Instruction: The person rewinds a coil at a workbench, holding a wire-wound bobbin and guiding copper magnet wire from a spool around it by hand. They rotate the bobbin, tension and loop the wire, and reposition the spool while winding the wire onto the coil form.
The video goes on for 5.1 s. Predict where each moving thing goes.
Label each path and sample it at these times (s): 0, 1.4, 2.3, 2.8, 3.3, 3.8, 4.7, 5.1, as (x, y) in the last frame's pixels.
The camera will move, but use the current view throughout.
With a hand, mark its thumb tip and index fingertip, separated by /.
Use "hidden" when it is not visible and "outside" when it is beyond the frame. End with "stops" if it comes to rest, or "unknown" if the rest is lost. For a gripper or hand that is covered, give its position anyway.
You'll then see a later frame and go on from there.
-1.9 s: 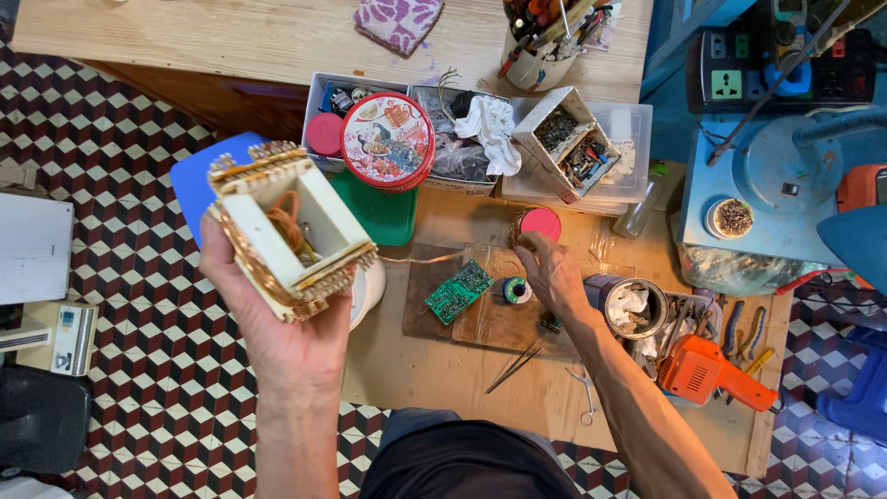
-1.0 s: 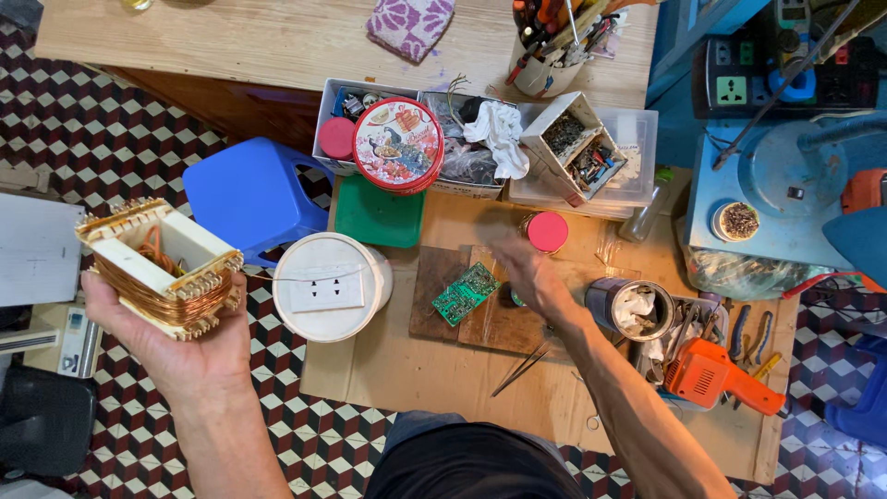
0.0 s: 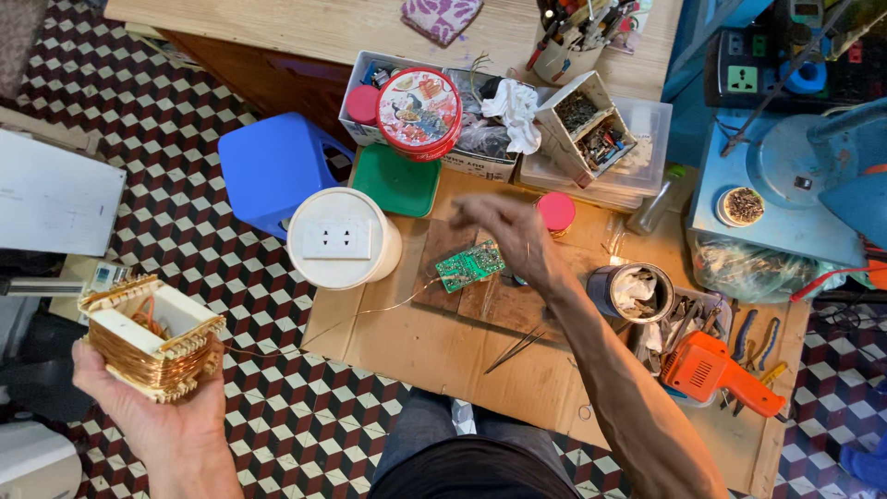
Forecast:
cream bobbin wound with copper wire: (151, 337) (417, 335) (437, 425) (461, 399) (461, 332) (476, 331) (486, 360) (485, 336)
strand of copper wire: (363, 313) (467, 408) (463, 375) (531, 356) (501, 369) (491, 381) (488, 310) (500, 289)
left hand: (78, 348)/(114, 307) (368, 320)/(405, 316) (405, 420)/(429, 361) (412, 375)/(457, 353) (404, 313)/(450, 292) (437, 305)/(484, 299) (465, 341)/(482, 311) (480, 326)/(486, 287)
right hand: (476, 209)/(460, 205) (434, 428)/(433, 415) (450, 362)/(443, 347) (480, 355)/(479, 346) (491, 379)/(492, 365) (482, 389)/(481, 386) (496, 321)/(501, 305) (505, 301)/(515, 309)

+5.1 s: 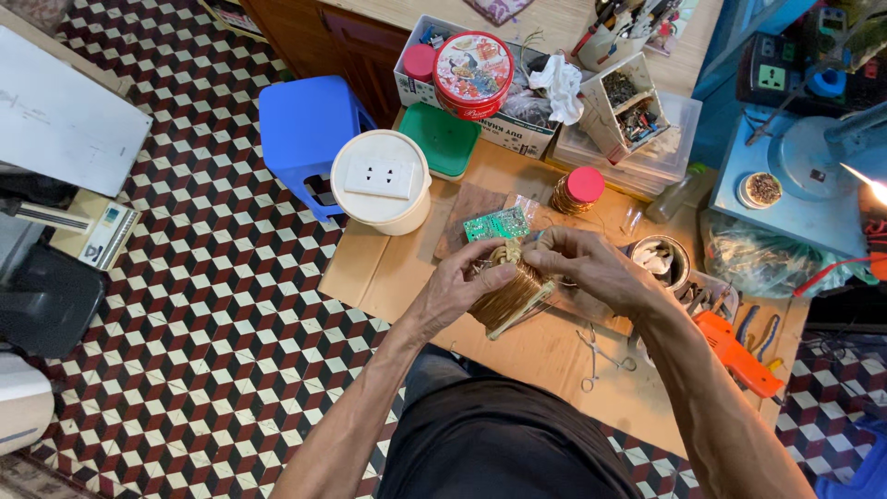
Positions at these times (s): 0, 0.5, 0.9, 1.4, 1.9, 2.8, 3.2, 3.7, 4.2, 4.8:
cream bobbin wound with copper wire: (509, 288) (507, 273) (518, 257) (494, 239) (490, 251) (499, 234) (503, 242) (496, 248) (499, 257) (505, 283)
strand of copper wire: (528, 247) (541, 248) (541, 250) (532, 239) (523, 261) (524, 290) (527, 290) (524, 290) (527, 285) (541, 258)
left hand: (510, 271)/(513, 244) (520, 243)/(500, 214) (525, 307)/(507, 223) (498, 251)/(485, 225) (494, 235)/(485, 226) (492, 210)/(487, 212) (488, 213)/(497, 217) (474, 218)/(485, 219) (474, 223)/(498, 230) (504, 275)/(514, 256)
right hand: (533, 256)/(539, 269) (544, 251)/(537, 261) (544, 252)/(540, 264) (535, 241)/(521, 253) (524, 263)/(521, 266) (529, 295)/(523, 303) (530, 295)/(521, 303) (528, 292)/(518, 303) (532, 290)/(517, 292) (546, 270)/(543, 259)

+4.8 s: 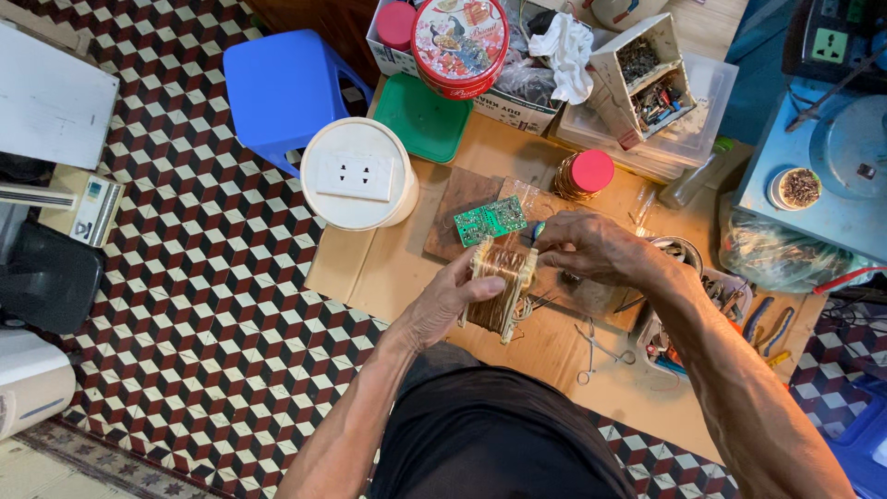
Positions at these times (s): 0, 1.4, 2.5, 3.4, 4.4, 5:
cream bobbin wound with copper wire: (499, 286) (506, 296) (506, 277) (519, 309) (519, 308) (453, 365)
strand of copper wire: (539, 249) (542, 287) (551, 223) (560, 300) (580, 198) (468, 259)
left hand: (497, 283)/(510, 251) (508, 329)/(514, 292) (525, 294)/(501, 255) (530, 333)/(511, 292) (538, 314)/(524, 298) (470, 369)/(455, 341)
right hand: (544, 263)/(542, 250) (541, 298)/(550, 297) (536, 268)/(539, 260) (575, 308)/(568, 301) (610, 143)/(608, 155) (464, 237)/(464, 225)

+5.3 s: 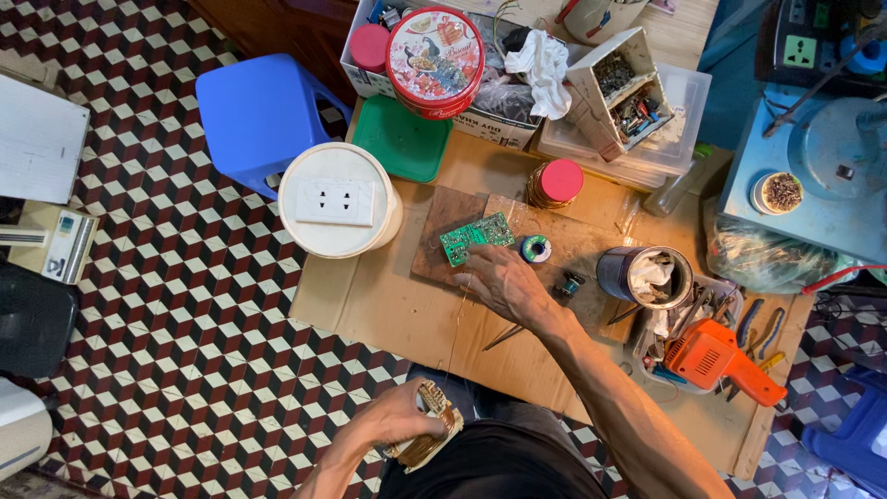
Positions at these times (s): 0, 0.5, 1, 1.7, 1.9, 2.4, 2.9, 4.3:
cream bobbin wound with copper wire: (423, 424) (403, 459) (363, 439) (435, 332) (455, 316) (477, 277) (454, 305) (469, 333)
strand of copper wire: (459, 312) (453, 324) (429, 378) (485, 319) (496, 317) (512, 311) (488, 325) (493, 309)
left hand: (441, 431)/(433, 395) (419, 455)/(427, 433) (388, 437)/(393, 405) (458, 330)/(441, 290) (472, 314)/(451, 273) (471, 251)/(458, 246) (424, 275)/(452, 273) (493, 338)/(477, 312)
right hand: (463, 285)/(463, 276) (457, 307)/(460, 304) (441, 384)/(442, 378) (493, 330)/(492, 322) (497, 332)/(500, 328) (514, 323)/(514, 323) (496, 337)/(493, 331) (494, 321)/(487, 313)

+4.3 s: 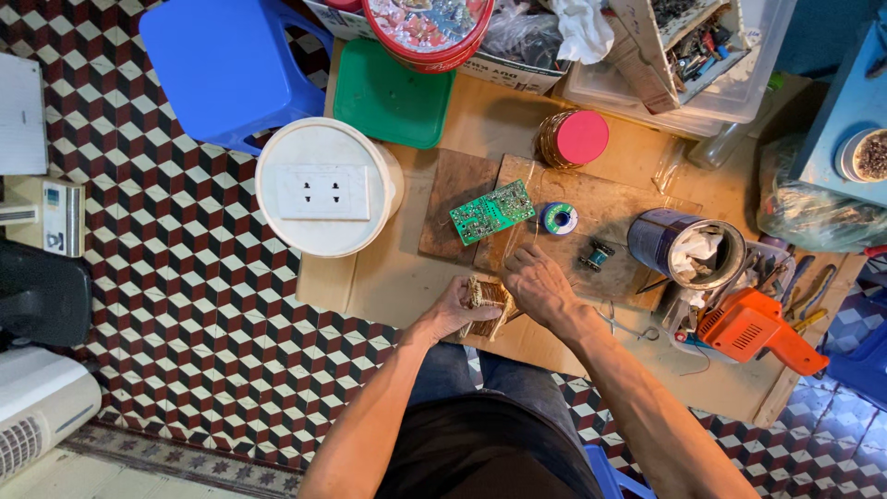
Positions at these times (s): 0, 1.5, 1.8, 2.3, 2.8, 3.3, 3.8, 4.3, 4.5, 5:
copper wire spool with red cap: (572, 139) (623, 170) (637, 168) (643, 174) (711, 183) (714, 188) (705, 194) (772, 211) (793, 215) (773, 229)
strand of copper wire: (509, 270) (538, 185) (546, 173) (534, 170) (539, 167) (610, 146) (639, 165) (650, 178) (647, 163) (675, 163)
left hand: (510, 305)/(491, 272) (546, 184)/(547, 161) (540, 176)/(547, 152) (532, 162)/(537, 148) (535, 175)/(529, 161) (610, 168)/(603, 144) (669, 141)/(666, 158) (627, 135)/(637, 144) (615, 146)/(624, 155) (670, 152)/(663, 158)
right hand: (510, 283)/(502, 274) (634, 170)/(624, 172) (655, 178)/(637, 178) (663, 186)/(647, 183) (751, 203)/(717, 185) (751, 207)/(715, 186) (746, 203)/(721, 186) (798, 227)/(784, 207) (827, 238)/(805, 209) (804, 247)/(786, 221)

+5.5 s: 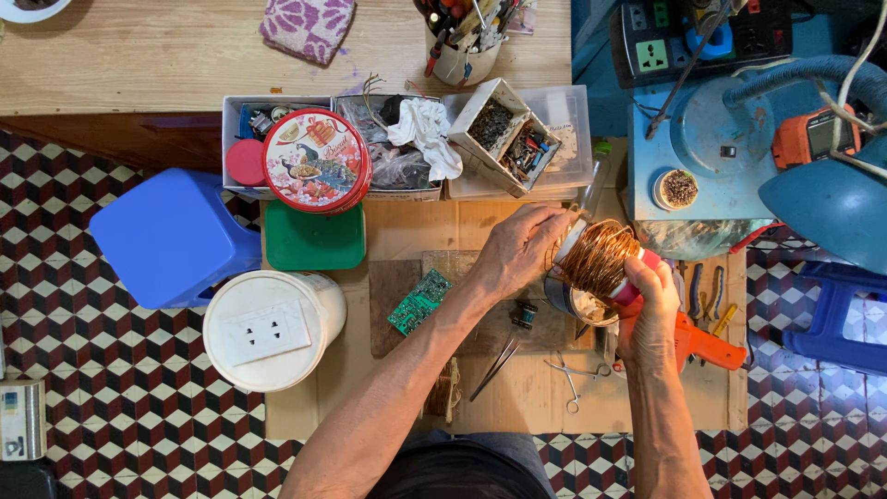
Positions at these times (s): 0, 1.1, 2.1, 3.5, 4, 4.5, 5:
copper wire spool with red cap: (606, 259) (632, 261) (614, 258) (631, 271) (691, 295) (670, 300) (651, 293)
strand of copper wire: (568, 222) (526, 228) (521, 230) (472, 196) (448, 203) (545, 215) (534, 246)
left hand: (561, 218)/(568, 212) (511, 202)/(524, 215) (517, 235)/(525, 236) (435, 185)/(440, 179) (404, 168)/(418, 173) (584, 257)/(596, 259) (538, 259)/(550, 253)
right hand: (640, 263)/(633, 248) (676, 266)/(659, 246) (659, 259)/(631, 239) (676, 271)/(654, 256) (748, 309)/(709, 273) (729, 320)/(693, 282) (704, 308)/(664, 273)

